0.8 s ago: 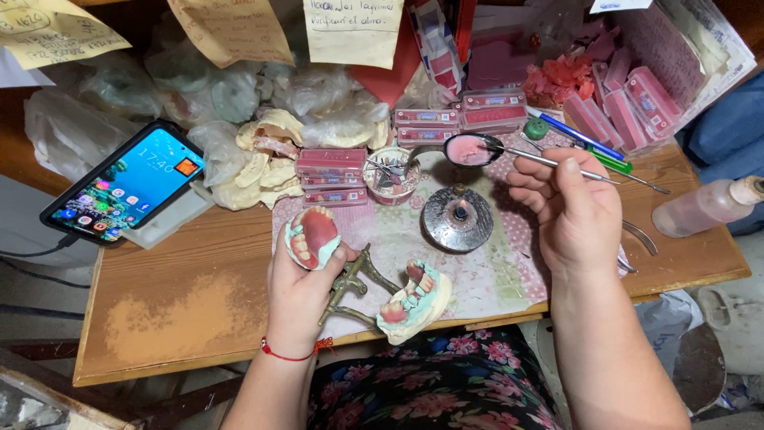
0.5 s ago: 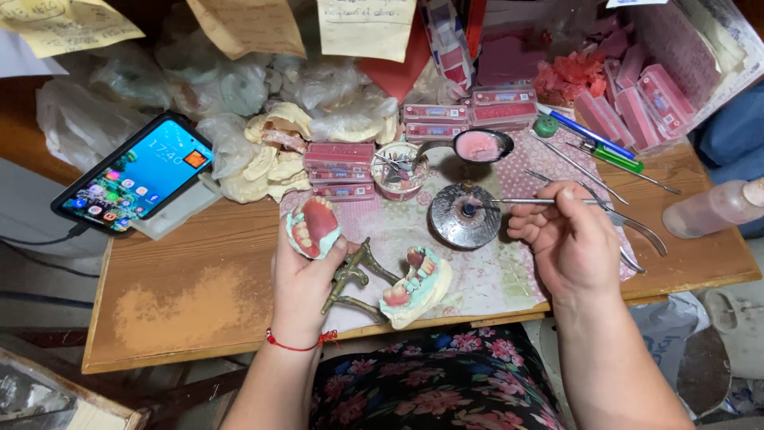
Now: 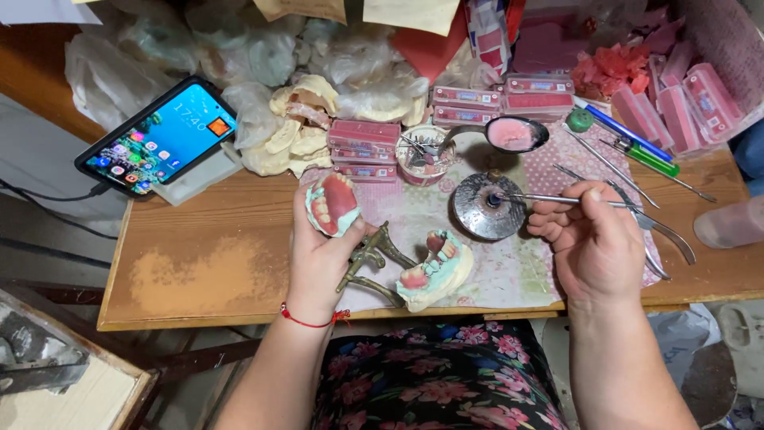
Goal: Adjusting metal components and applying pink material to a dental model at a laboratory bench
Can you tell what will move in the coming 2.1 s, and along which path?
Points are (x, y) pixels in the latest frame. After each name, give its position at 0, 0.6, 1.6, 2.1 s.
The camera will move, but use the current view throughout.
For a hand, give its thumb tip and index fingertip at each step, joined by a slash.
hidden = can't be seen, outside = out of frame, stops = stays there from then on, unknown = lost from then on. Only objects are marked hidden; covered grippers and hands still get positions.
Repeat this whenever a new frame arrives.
metal wax spatula: (571, 201) (578, 240) (528, 329) (521, 329)
right hand: (588, 195)/(569, 194) (597, 230)/(571, 230) (541, 346)/(528, 328) (530, 354)/(518, 328)

